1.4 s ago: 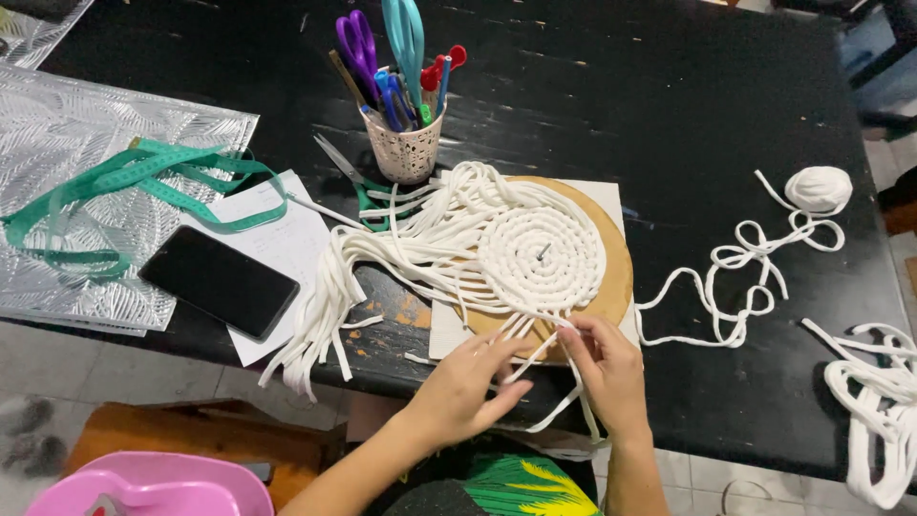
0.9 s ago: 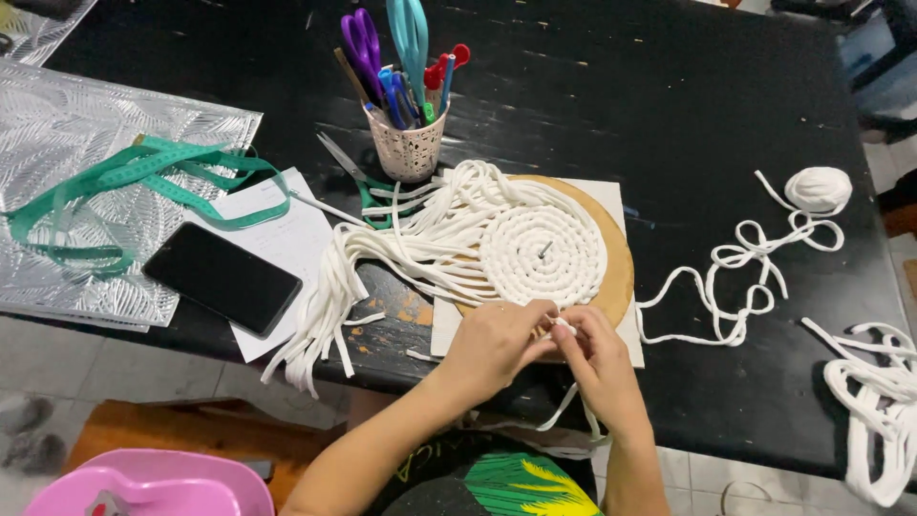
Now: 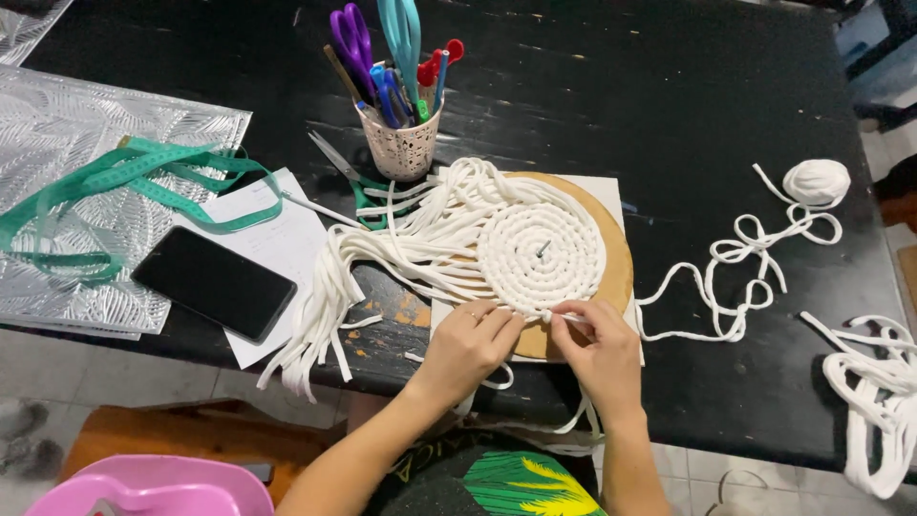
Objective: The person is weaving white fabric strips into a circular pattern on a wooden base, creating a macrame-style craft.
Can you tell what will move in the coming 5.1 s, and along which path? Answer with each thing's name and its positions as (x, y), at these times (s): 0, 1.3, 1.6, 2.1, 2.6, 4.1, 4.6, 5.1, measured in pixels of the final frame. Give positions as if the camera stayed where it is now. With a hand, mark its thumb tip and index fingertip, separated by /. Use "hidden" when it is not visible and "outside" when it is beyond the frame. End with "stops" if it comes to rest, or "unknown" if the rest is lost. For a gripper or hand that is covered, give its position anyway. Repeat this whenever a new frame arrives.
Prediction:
left hand: (515, 319)/(520, 318) (546, 310)/(539, 307) (550, 325)/(545, 322) (508, 399)/(490, 397) (550, 323)/(541, 316) (539, 313)/(525, 295) (593, 398)/(606, 392) (563, 318)/(555, 297)
right hand: (551, 316)/(550, 310) (561, 331)/(563, 326) (564, 326)/(560, 323) (561, 322)/(563, 328) (562, 320)/(552, 310) (571, 355)/(589, 364) (586, 329)/(563, 329) (581, 318)/(584, 305)

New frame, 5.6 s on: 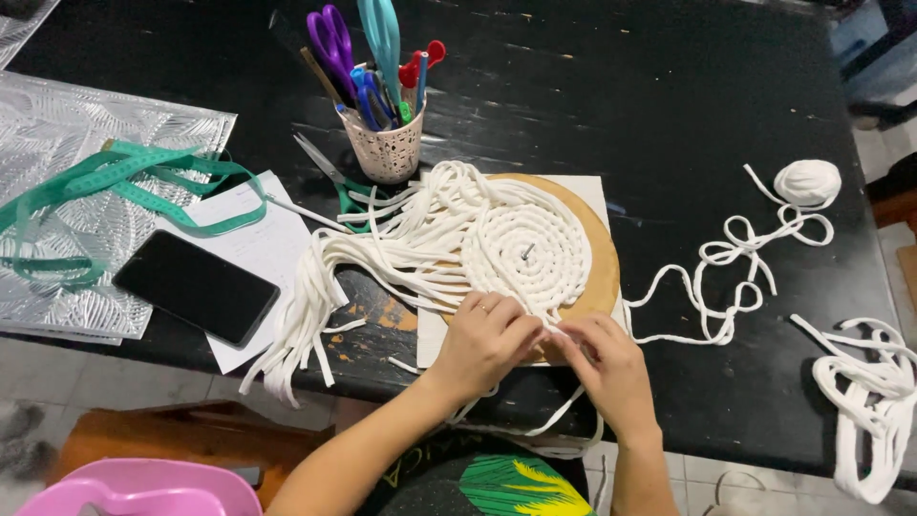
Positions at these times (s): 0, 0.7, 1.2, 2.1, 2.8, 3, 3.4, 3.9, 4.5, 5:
left hand: (547, 327)/(529, 330) (556, 369)/(536, 330) (522, 316)/(513, 332) (508, 418)/(488, 432) (554, 318)/(553, 308) (549, 319)/(544, 309) (553, 332)/(541, 333) (552, 341)/(540, 330) (529, 323)/(519, 330) (531, 366)/(520, 358)
right hand: (558, 339)/(559, 331) (556, 334)/(548, 330) (566, 333)/(561, 324) (543, 316)/(550, 310) (563, 326)/(566, 316) (563, 331)/(563, 324) (558, 332)/(571, 317) (556, 332)/(562, 311) (553, 323)/(557, 312) (551, 315)/(561, 311)

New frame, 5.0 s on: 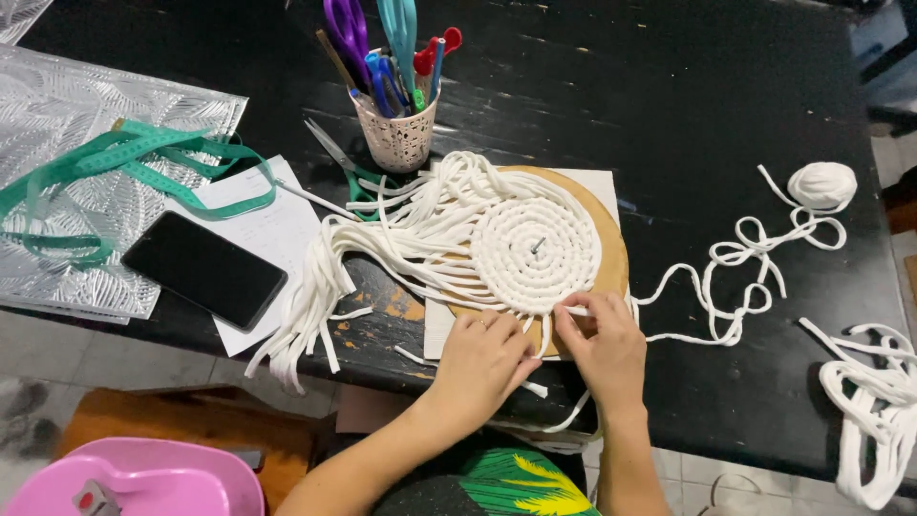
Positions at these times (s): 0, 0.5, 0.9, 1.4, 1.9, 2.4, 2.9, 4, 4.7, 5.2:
left hand: (534, 360)/(523, 353) (541, 311)/(529, 297) (541, 381)/(542, 315) (585, 383)/(593, 402) (564, 274)/(565, 256) (566, 321)/(545, 325) (574, 388)/(550, 381) (542, 314)/(542, 319) (555, 338)/(556, 337) (568, 328)/(572, 305)
right hand: (556, 311)/(565, 306) (563, 327)/(579, 308) (575, 331)/(582, 338) (583, 323)/(582, 314) (584, 311)/(584, 306) (571, 334)/(570, 327) (578, 323)/(582, 312) (571, 314)/(573, 302) (582, 299)/(569, 306) (582, 316)/(588, 304)

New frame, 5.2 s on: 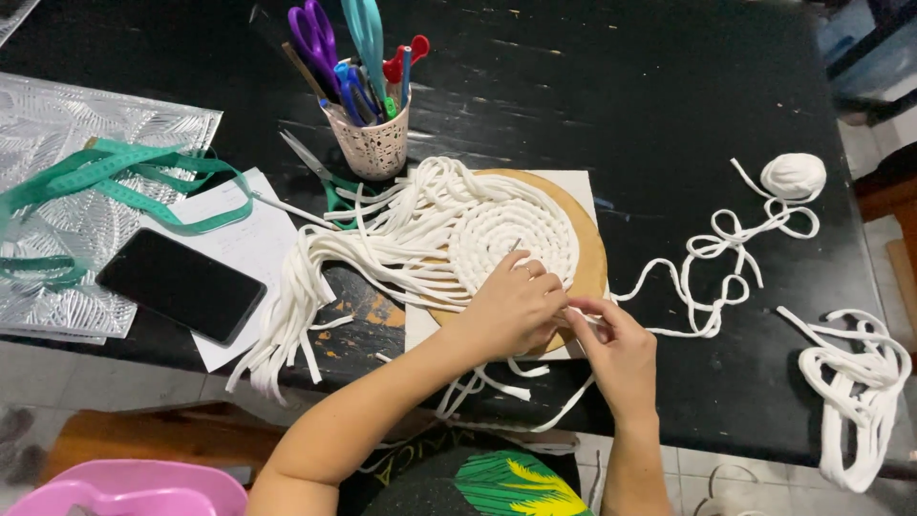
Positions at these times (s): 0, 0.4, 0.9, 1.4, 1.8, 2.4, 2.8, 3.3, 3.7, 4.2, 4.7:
left hand: (553, 327)/(556, 305) (555, 322)/(547, 312) (552, 400)/(527, 399) (560, 322)/(550, 308) (523, 314)/(520, 317) (561, 408)/(536, 411) (529, 312)/(522, 308) (535, 313)/(529, 306) (541, 329)/(539, 332) (547, 328)/(535, 322) (539, 310)/(535, 302)
right hand: (564, 315)/(570, 303) (562, 318)/(561, 313) (565, 311)/(561, 321) (559, 310)/(557, 316) (560, 317)/(559, 300) (552, 305)/(557, 300) (545, 317)/(554, 314) (543, 315)/(551, 312) (550, 317)/(550, 306) (547, 306)/(555, 301) (551, 309)/(554, 299)

